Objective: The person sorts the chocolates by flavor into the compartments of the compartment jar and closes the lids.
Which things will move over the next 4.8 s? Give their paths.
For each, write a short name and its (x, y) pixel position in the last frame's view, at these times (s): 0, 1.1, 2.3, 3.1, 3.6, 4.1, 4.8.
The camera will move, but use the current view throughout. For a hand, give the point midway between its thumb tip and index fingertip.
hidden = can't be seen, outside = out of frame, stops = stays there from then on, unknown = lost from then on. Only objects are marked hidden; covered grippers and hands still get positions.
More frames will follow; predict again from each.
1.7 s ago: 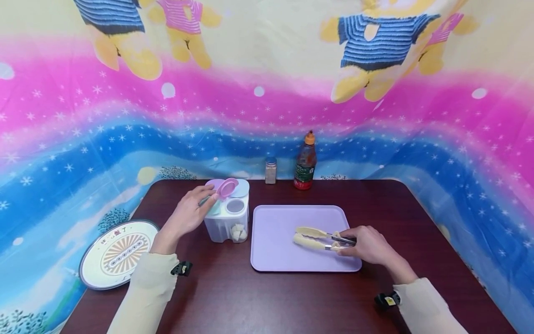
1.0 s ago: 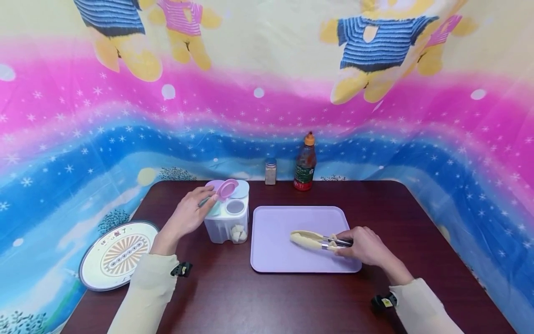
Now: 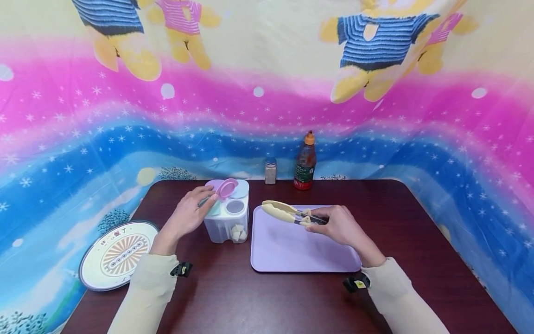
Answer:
cream-tipped metal tongs: (297, 216) (263, 207) (298, 201) (322, 200) (342, 196) (353, 197) (360, 207)
white chocolate piece: (268, 205) (233, 200) hidden hidden hidden hidden hidden
right hand: (309, 223) (278, 215) (309, 209) (333, 208) (351, 203) (362, 204) (367, 215)

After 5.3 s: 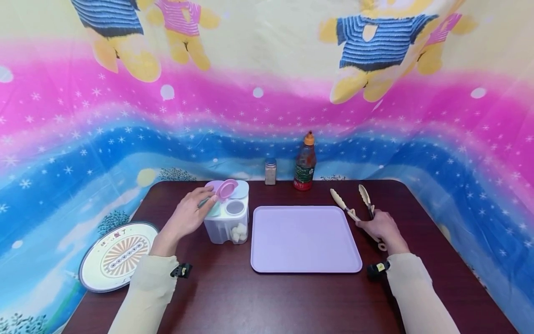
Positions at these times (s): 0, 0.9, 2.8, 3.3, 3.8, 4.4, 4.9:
right hand: (369, 220) (363, 205) (281, 198) (260, 196) (245, 190) (237, 188) (242, 193)

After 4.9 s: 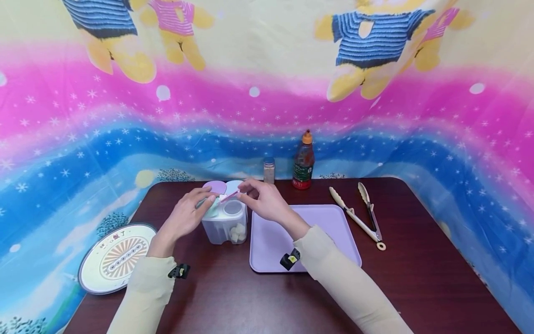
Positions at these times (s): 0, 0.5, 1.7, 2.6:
pink flip lid of the jar: (229, 196) (231, 207) stops
right hand: (240, 193) (240, 205) stops

